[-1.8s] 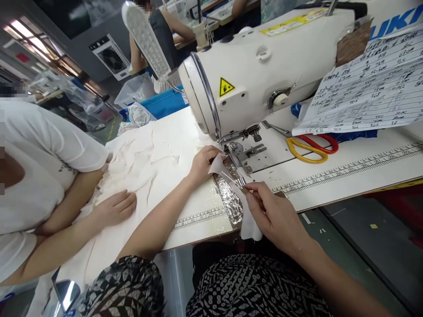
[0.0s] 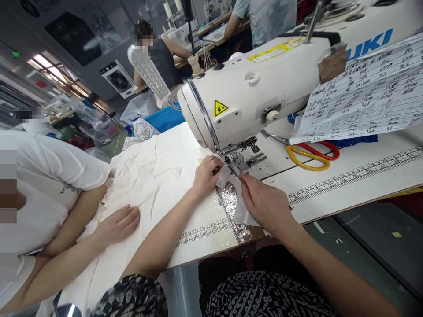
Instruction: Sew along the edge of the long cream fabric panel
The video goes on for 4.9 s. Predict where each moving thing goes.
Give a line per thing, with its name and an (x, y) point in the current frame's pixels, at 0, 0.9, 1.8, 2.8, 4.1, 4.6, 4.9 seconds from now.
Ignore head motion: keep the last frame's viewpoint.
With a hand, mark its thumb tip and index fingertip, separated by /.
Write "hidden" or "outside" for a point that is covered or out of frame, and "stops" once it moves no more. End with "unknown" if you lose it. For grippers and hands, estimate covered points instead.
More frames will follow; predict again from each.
wooden-handled awl: (239, 176) (265, 227) (302, 248) (276, 222) (246, 191) (241, 191) (247, 203)
long cream fabric panel: (237, 192) (257, 229) (276, 243) (257, 239) (241, 206) (240, 202) (246, 206)
left hand: (225, 167)/(223, 169) (221, 177)/(231, 174) (226, 183)/(235, 172) (224, 176)/(235, 171) (226, 176)/(234, 170) (235, 169)/(234, 168) (233, 168)/(235, 165)
right hand: (243, 184)/(241, 176) (260, 222)/(254, 221) (294, 251)/(287, 250) (267, 227)/(260, 223) (257, 199)/(248, 196) (234, 199)/(228, 189) (250, 219)/(240, 205)

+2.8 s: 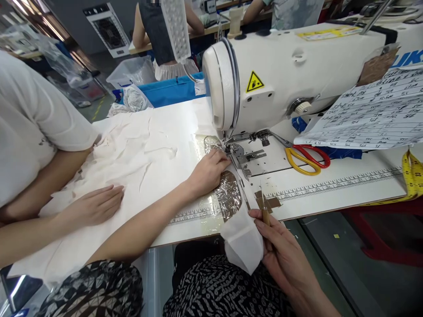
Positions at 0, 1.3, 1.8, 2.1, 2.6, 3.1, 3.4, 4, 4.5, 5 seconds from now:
wooden-handled awl: (266, 214) (240, 183) (243, 180) (241, 194) (242, 175) (238, 172) stops
long cream fabric panel: (243, 227) (232, 196) (233, 191) (236, 196) (225, 181) (224, 177) stops
left hand: (220, 164)/(231, 162) (222, 165)/(230, 161) (232, 160)/(231, 158) (229, 158)/(231, 156) (221, 157)/(225, 158) (220, 157)/(224, 158) (221, 157)/(224, 159) (220, 157)/(224, 158) stops
right hand: (258, 217)/(249, 213) (250, 191)/(241, 187) (234, 187)/(228, 177) (241, 208)/(233, 195) (242, 180)/(242, 172) (241, 178)/(239, 169) stops

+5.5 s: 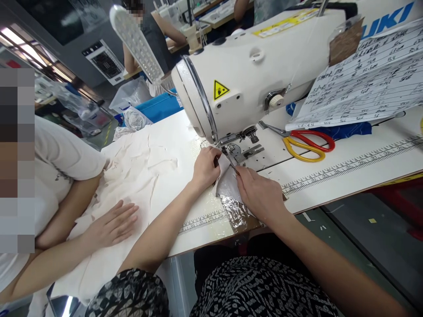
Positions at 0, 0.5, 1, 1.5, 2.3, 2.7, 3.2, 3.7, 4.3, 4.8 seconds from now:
wooden-handled awl: (235, 169) (235, 169) (246, 188) (265, 214) (261, 204) (257, 202) (249, 192) (247, 186) (270, 190) (276, 190)
long cream fabric panel: (227, 182) (224, 180) (230, 190) (243, 205) (245, 203) (245, 201) (238, 191) (230, 182) (226, 168) (216, 158)
left hand: (222, 159)/(222, 159) (218, 160)/(218, 160) (220, 162)/(226, 164) (226, 173)/(232, 162) (233, 179)/(233, 164) (236, 185)/(237, 168) (233, 181)/(234, 165) (221, 169)/(228, 160) (235, 179)/(236, 166) (238, 183)/(237, 168)
right hand: (241, 177)/(237, 167) (240, 177)/(237, 168) (250, 190)/(245, 182) (274, 221)/(262, 212) (271, 207)/(261, 201) (266, 207)/(256, 200) (257, 199)/(248, 193) (249, 193)/(244, 190) (265, 194)/(260, 190) (271, 192)/(265, 189)

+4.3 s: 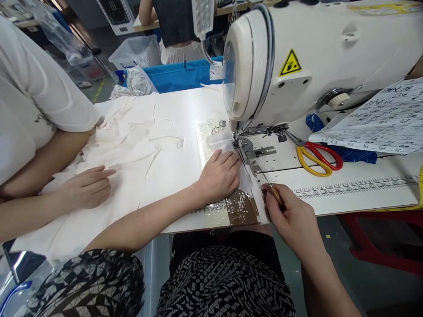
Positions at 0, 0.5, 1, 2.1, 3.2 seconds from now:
long cream fabric panel: (233, 160) (224, 148) (222, 144) (219, 136) (210, 133)
left hand: (240, 174)/(242, 161) (241, 178)/(243, 163) (242, 178)/(243, 162) (234, 166)/(238, 155) (227, 169)/(228, 165)
right hand: (269, 195)/(263, 190) (274, 194)/(267, 189) (272, 195)/(274, 180) (242, 179)/(239, 172) (230, 197)/(225, 185)

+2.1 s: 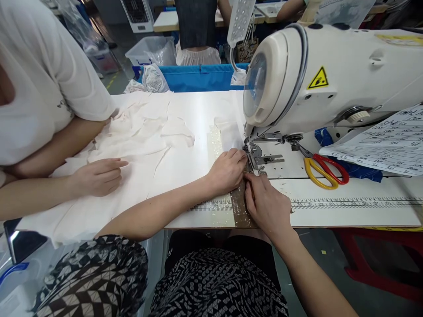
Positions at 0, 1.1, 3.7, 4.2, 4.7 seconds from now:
left hand: (242, 169)/(246, 159) (236, 171)/(237, 168) unknown
right hand: (250, 183)/(246, 176) (237, 199)/(232, 187) unknown

